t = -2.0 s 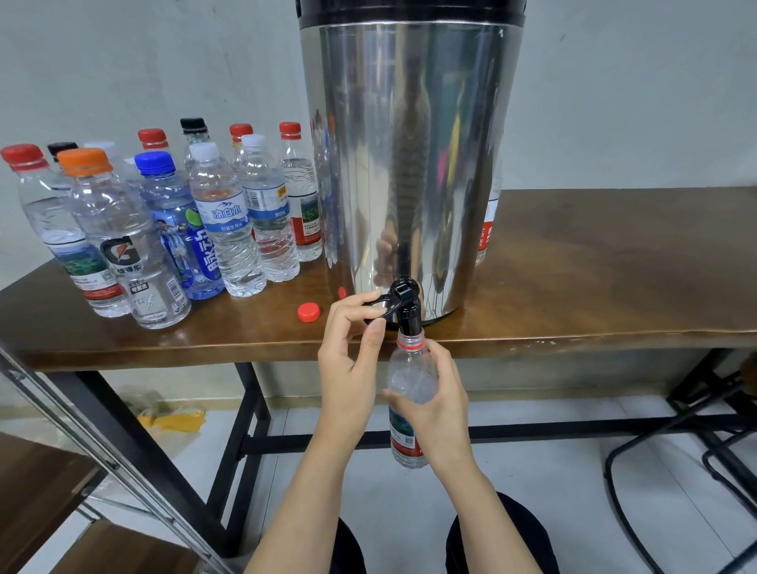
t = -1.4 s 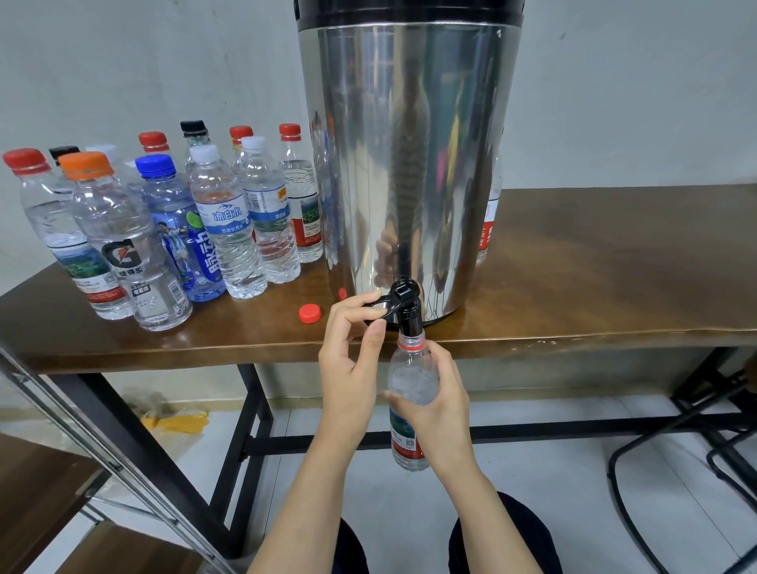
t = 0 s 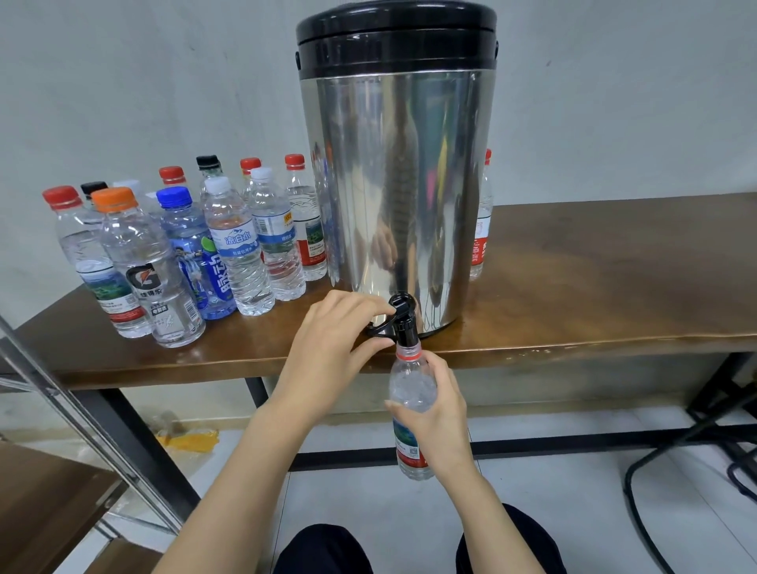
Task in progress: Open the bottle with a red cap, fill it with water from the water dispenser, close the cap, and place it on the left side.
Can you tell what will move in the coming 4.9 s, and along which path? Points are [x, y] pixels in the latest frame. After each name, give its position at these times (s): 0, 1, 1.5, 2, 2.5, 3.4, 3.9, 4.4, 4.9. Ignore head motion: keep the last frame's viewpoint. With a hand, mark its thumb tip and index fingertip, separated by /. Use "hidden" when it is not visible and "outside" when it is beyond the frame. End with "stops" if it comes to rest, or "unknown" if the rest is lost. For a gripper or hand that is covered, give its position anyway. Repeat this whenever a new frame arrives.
clear bottle with red label: [413, 413] [412, 412] [413, 412] [412, 413] [399, 434] [259, 277] stops
red bottle cap: [314, 327] [314, 327] [314, 327] [314, 327] [320, 331] [175, 204] [217, 183] [237, 193] [243, 197]
black dispenser tap lever: [382, 328] [381, 326] [389, 308] [393, 290] stops
left hand: [391, 342]/[390, 310] [383, 340]/[385, 310] [382, 313]/[395, 294] [345, 268]/[347, 267] [327, 336]/[329, 319] [187, 200]/[182, 188] [233, 188]/[222, 169] [239, 189]/[241, 174] [241, 179]/[234, 161]
right hand: [384, 404]/[413, 352] [384, 403]/[415, 351] [384, 403]/[414, 352] [384, 406]/[412, 354] [369, 428]/[400, 373] [218, 260]/[253, 206] [217, 265]/[256, 204] stops

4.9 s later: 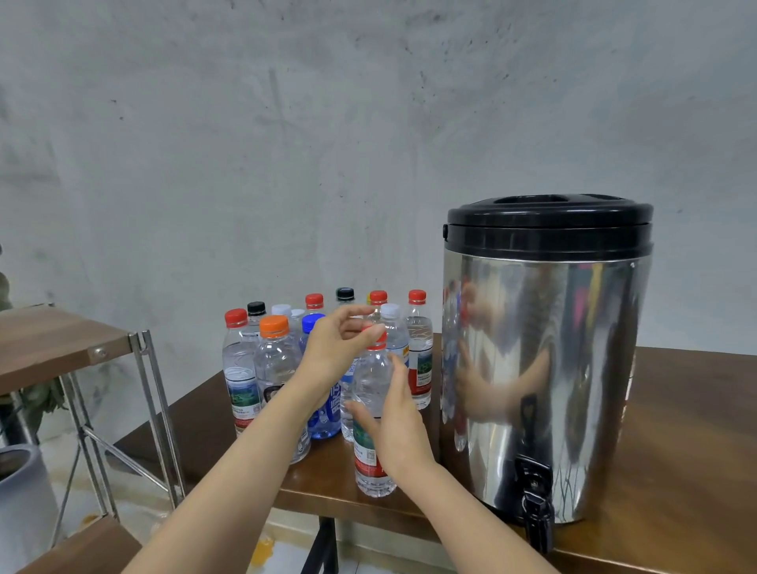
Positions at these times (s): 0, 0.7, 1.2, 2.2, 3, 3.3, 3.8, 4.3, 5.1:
clear bottle with red label: [374, 419] [374, 419] [376, 416] [324, 396] stops
red bottle cap: [376, 336] [374, 336] [318, 325] stops
clear bottle with red label: [627, 386] [627, 386] [627, 386] [627, 386] [627, 386] [627, 386] [627, 386] [641, 376] outside
red bottle cap: [633, 316] [633, 316] [633, 316] [633, 316] [633, 316] [633, 316] [633, 316] [649, 310] outside
left hand: [380, 324]/[375, 306] [383, 330]/[372, 309] [333, 412]/[307, 377] [338, 465]/[311, 428] [683, 539]/[678, 510] [698, 493]/[678, 457] [682, 479]/[655, 445] [682, 481]/[653, 448] outside/[717, 513]
right hand: [346, 399]/[390, 344] [346, 399]/[389, 346] [360, 473]/[402, 411] [358, 481]/[364, 435] [685, 553]/[682, 526] [725, 475]/[714, 448] [630, 381]/[653, 334] [612, 372]/[636, 331] [720, 519]/[738, 450]

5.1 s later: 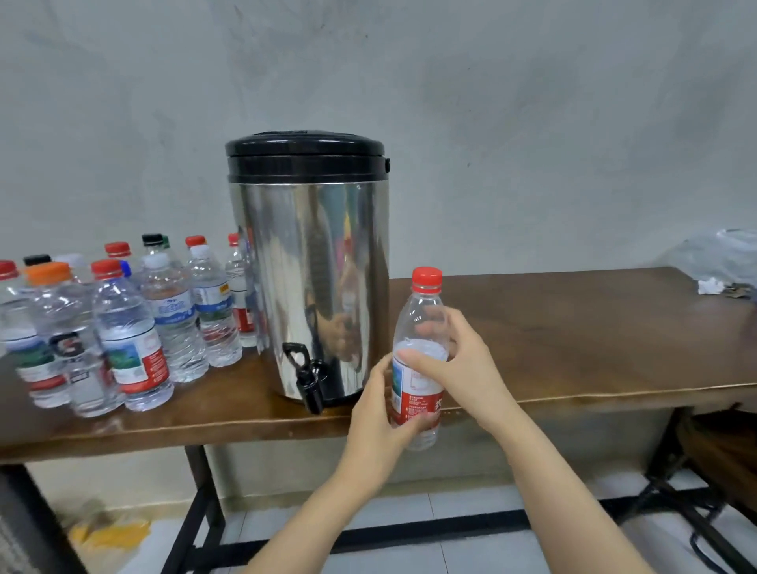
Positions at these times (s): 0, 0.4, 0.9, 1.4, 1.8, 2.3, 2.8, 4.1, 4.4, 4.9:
clear bottle with red label: [420, 361] [320, 435] [237, 457] [222, 448] [216, 449] [241, 459] [295, 463] [318, 483] stops
red bottle cap: [427, 278] [322, 347] [219, 365] [201, 365] [167, 347] [219, 393] [211, 395] stops
black dispenser tap lever: [297, 356] [297, 356] [297, 356] [297, 356] [297, 356] [297, 356] [297, 356] [299, 367] [290, 384] [276, 380]
left hand: [433, 412]/[406, 353] [293, 358]/[307, 324] [244, 358]/[255, 333] [208, 357]/[222, 335] [184, 340]/[185, 331] [227, 393]/[224, 379] [270, 336]/[281, 315] [304, 369]/[303, 357] [307, 401]/[300, 389] [272, 386]/[277, 382]
right hand: [400, 353]/[420, 311] [294, 431]/[321, 372] [202, 453]/[237, 389] [183, 447]/[228, 381] [176, 453]/[220, 389] [207, 460]/[248, 401] [269, 468]/[307, 408] [290, 473]/[327, 426] [288, 470]/[326, 425] [285, 471]/[320, 424]

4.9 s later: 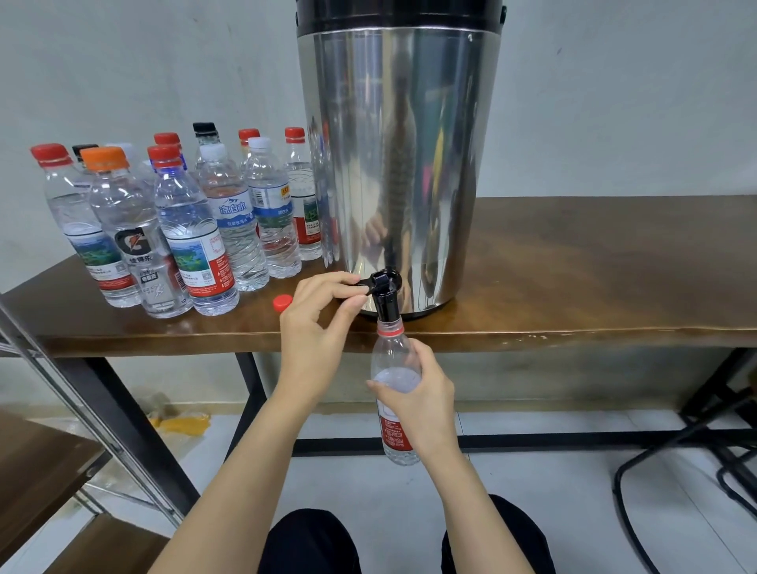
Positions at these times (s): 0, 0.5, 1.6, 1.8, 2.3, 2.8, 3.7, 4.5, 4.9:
clear bottle with red label: [396, 393] [394, 393] [423, 393] stops
black dispenser tap lever: [368, 285] [370, 286] [398, 292] stops
left hand: [360, 292]/[367, 288] [364, 299]/[373, 292] [393, 296]/[406, 294] stops
right hand: [366, 380]/[399, 338] [366, 382]/[398, 339] [392, 383]/[431, 331] stops

